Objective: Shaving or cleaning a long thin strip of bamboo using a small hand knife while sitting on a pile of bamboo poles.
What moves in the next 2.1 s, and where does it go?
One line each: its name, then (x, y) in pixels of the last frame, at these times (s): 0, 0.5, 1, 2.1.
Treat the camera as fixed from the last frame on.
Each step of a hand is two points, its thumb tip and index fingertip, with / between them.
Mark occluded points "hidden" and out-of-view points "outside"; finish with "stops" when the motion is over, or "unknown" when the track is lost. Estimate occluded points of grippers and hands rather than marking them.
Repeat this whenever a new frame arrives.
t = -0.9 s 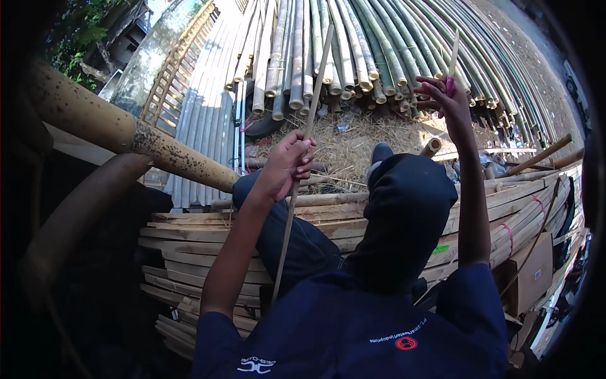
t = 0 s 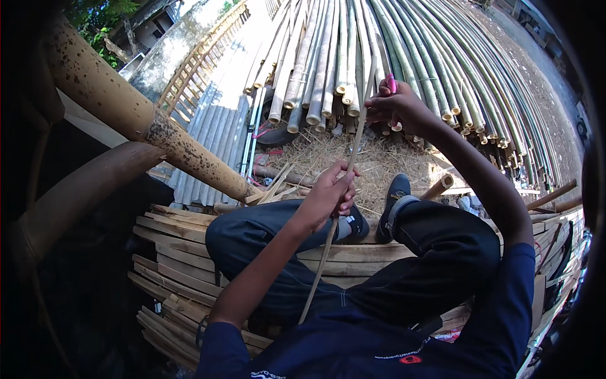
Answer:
long thin bamboo strip: (345, 189) (341, 192) (336, 178) (338, 177)
small pink-handled knife: (389, 77) (410, 83) (418, 177) (386, 171)
left hand: (352, 169)/(358, 174) (339, 217)/(343, 228) (332, 208)/(336, 218) (335, 199)/(338, 206)
right hand: (370, 97)/(384, 92) (395, 83)/(393, 90) (409, 171)/(404, 177) (382, 163)/(383, 170)

